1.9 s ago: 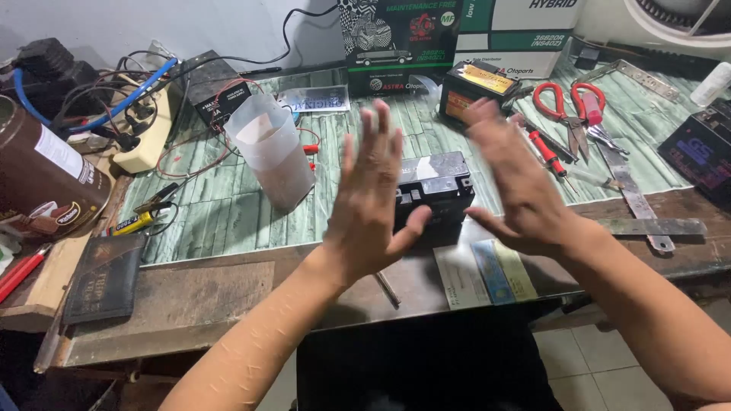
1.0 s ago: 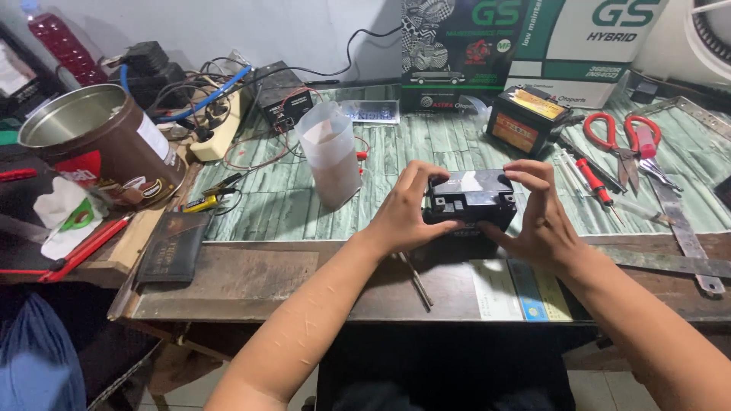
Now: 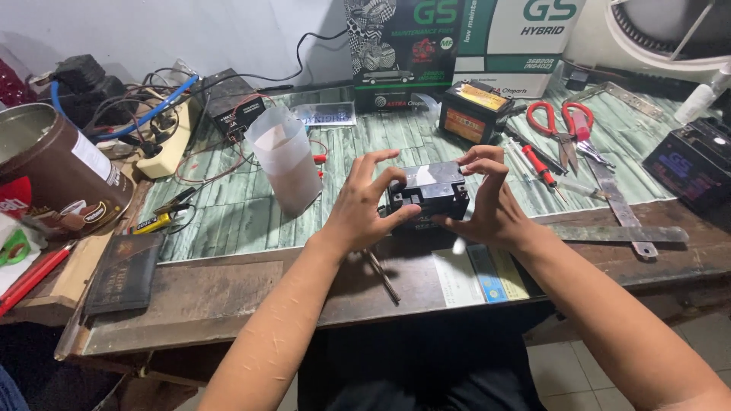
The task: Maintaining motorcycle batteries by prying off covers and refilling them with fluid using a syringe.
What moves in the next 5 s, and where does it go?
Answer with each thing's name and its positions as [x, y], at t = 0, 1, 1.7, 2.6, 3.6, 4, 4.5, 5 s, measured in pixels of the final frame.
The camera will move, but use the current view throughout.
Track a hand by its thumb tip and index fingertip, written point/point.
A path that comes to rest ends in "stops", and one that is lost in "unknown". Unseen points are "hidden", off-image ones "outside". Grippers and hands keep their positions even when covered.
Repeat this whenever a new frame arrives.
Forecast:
black Race IT battery with white tape: [429, 196] [430, 205] [445, 220] [215, 276] [183, 239] stops
black battery with orange labels: [474, 112] [474, 112] [474, 112] [474, 112] [474, 112] [474, 112] [476, 121] [449, 155]
left hand: [421, 209]/[403, 184] [428, 242]/[411, 160] [446, 248]/[433, 183] [243, 285]/[170, 270] [209, 242]/[135, 244] [394, 230]/[379, 194] [408, 198]/[399, 196] [423, 189]/[401, 150]
right hand: [432, 216]/[471, 168] [442, 234]/[451, 169] [464, 255]/[472, 168] [467, 193]/[484, 177] [483, 190]/[494, 186] [497, 125]/[542, 88] [481, 129]/[505, 99] [467, 169]/[474, 130]

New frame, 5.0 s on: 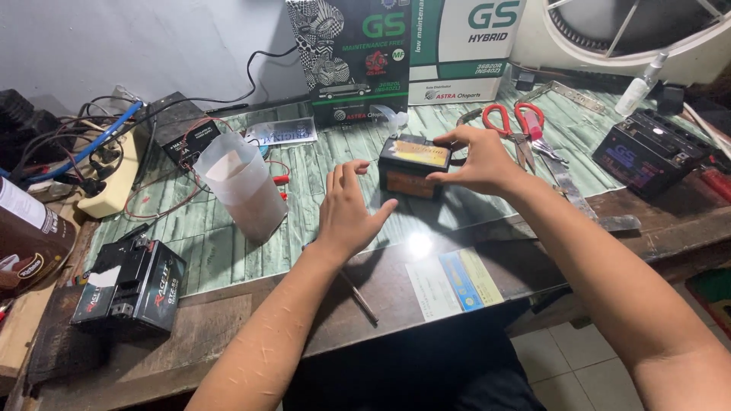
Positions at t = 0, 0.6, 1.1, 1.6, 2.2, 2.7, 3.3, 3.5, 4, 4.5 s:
black battery with orange labels: [415, 167] [411, 213] [410, 214] [416, 217] [415, 231] [409, 236] stops
black GS battery with six open cells: [651, 153] [651, 153] [651, 153] [654, 142] [439, 138] [387, 170] [388, 176] [388, 174] [383, 179] [383, 179]
left hand: [392, 203]/[366, 166] [414, 232]/[393, 179] [413, 237]/[400, 190] [414, 245]/[400, 192] [410, 259]/[395, 209] [374, 181]/[358, 159] [385, 197]/[351, 155] [382, 199]/[351, 156] [377, 196]/[355, 154] [379, 193]/[355, 151]
right hand: [433, 178]/[436, 140] [434, 225]/[419, 180] [624, 149]/outside [641, 150]/[671, 144] [441, 166]/[452, 106] [395, 198]/[384, 146] [414, 166]/[412, 127] [413, 172]/[409, 130] [563, 103]/[566, 104] [594, 224]/[595, 217]

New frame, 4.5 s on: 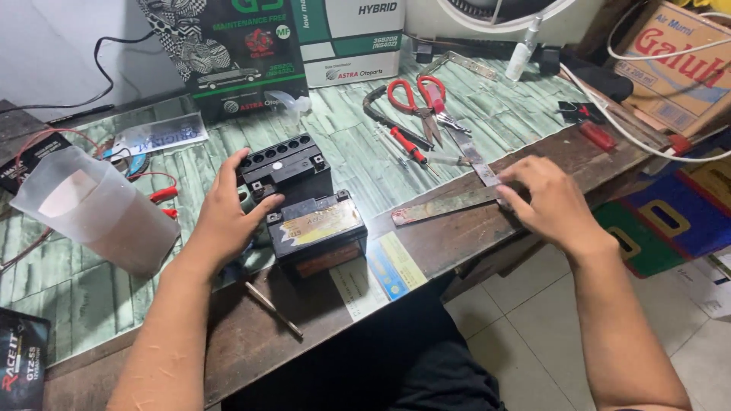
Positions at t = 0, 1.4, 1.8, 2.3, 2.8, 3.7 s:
left hand: [281, 194]/[246, 149] [280, 199]/[247, 152] [276, 195]/[241, 149] [226, 198]/[210, 162] outside outside
right hand: [499, 189]/[500, 182] [455, 131]/[457, 123] [452, 127]/[455, 121] [458, 116]/[464, 124] [460, 119]/[467, 127] [458, 122]/[464, 129]

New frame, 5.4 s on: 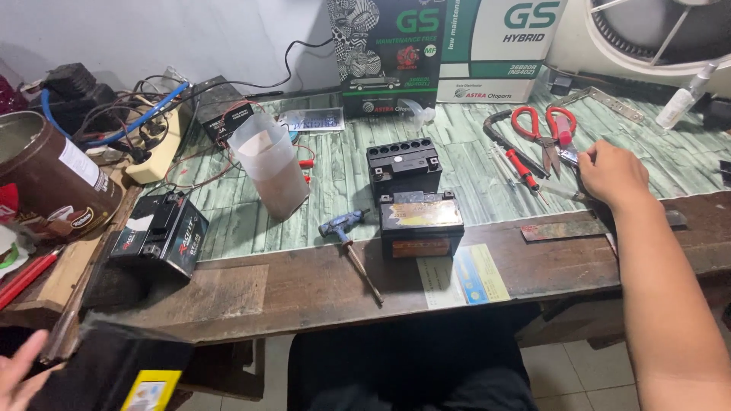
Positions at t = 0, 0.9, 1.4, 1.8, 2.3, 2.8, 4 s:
black battery with orange labels: [420, 225] [420, 225] [420, 225] [417, 227] [472, 206] [465, 98] hidden
black battery with yellow label: [123, 371] [325, 280] [333, 268] [339, 262] [337, 261] [338, 260] [342, 253]
flat black battery cover: hidden [323, 274] [332, 262] [339, 257] [337, 257] [339, 258] [343, 253]
left hand: [57, 367]/[46, 327] [332, 318]/[315, 237] [330, 307]/[335, 214] [334, 297]/[334, 194] [335, 299]/[330, 198] [334, 299]/[337, 204] [335, 294]/[339, 210]
right hand: [582, 153]/[589, 163] [582, 155]/[591, 163] [537, 125]/[550, 121] [423, 266]/[409, 193] [474, 239]/[467, 174] [472, 114]/[472, 66] [418, 181]/[387, 110]

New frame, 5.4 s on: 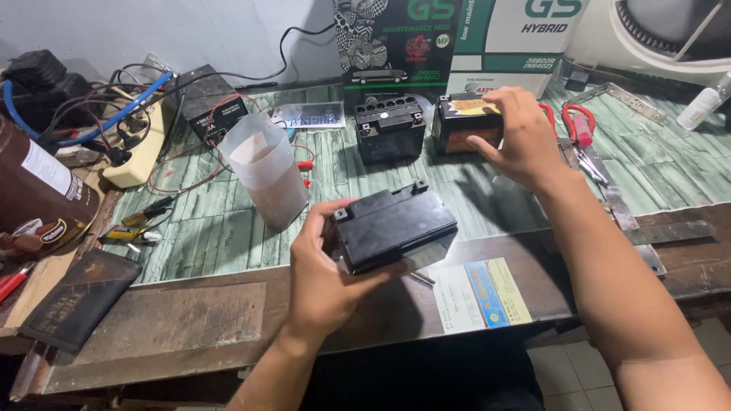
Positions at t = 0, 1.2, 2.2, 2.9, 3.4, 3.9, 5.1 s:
black battery with yellow label: [396, 232] [442, 210] [435, 212] [432, 212] [434, 214] stops
flat black battery cover: [395, 224] [442, 198] [435, 199] stops
red precision screwdriver: [533, 172] [533, 172] [533, 172] [533, 172] [568, 151] [535, 111] [529, 150]
left hand: [406, 269]/[357, 204] [439, 239]/[415, 182] [427, 241]/[408, 186] [427, 247]/[407, 190] [425, 248]/[407, 192] [422, 245]/[411, 176] [423, 242]/[419, 179]
right hand: [470, 138]/[486, 99] [457, 147]/[446, 155] [638, 62]/[641, 63] [551, 175]/[564, 167] [553, 182]/[588, 179] [523, 130]/[525, 112] [502, 173]/[510, 160]

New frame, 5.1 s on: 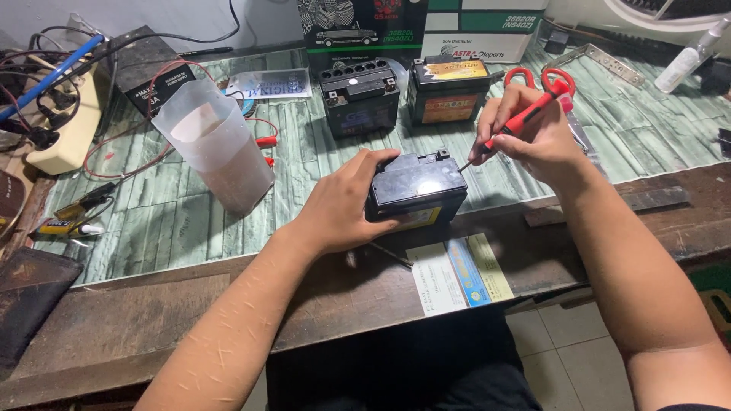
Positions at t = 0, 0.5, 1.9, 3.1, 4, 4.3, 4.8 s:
black battery with yellow label: [417, 193] [418, 191] [433, 193] [429, 195] [412, 191] stops
flat black battery cover: [417, 179] [417, 175] [439, 175] [426, 174] [342, 134] [335, 148] [347, 166]
red precision screwdriver: [520, 119] [513, 125] [512, 123] [507, 153] [557, 106] [548, 120] [528, 104]
left hand: [401, 224]/[396, 154] [413, 198]/[406, 162] [429, 192]/[441, 172] [426, 182]/[436, 157] [347, 139]/[344, 127] [350, 151]/[347, 143] [349, 179]/[357, 160]
right hand: [486, 145]/[493, 131] [491, 146]/[494, 134] [497, 141]/[498, 121] [505, 163]/[495, 155] [550, 107]/[562, 107] [548, 123]/[567, 128] [523, 105]/[542, 100]

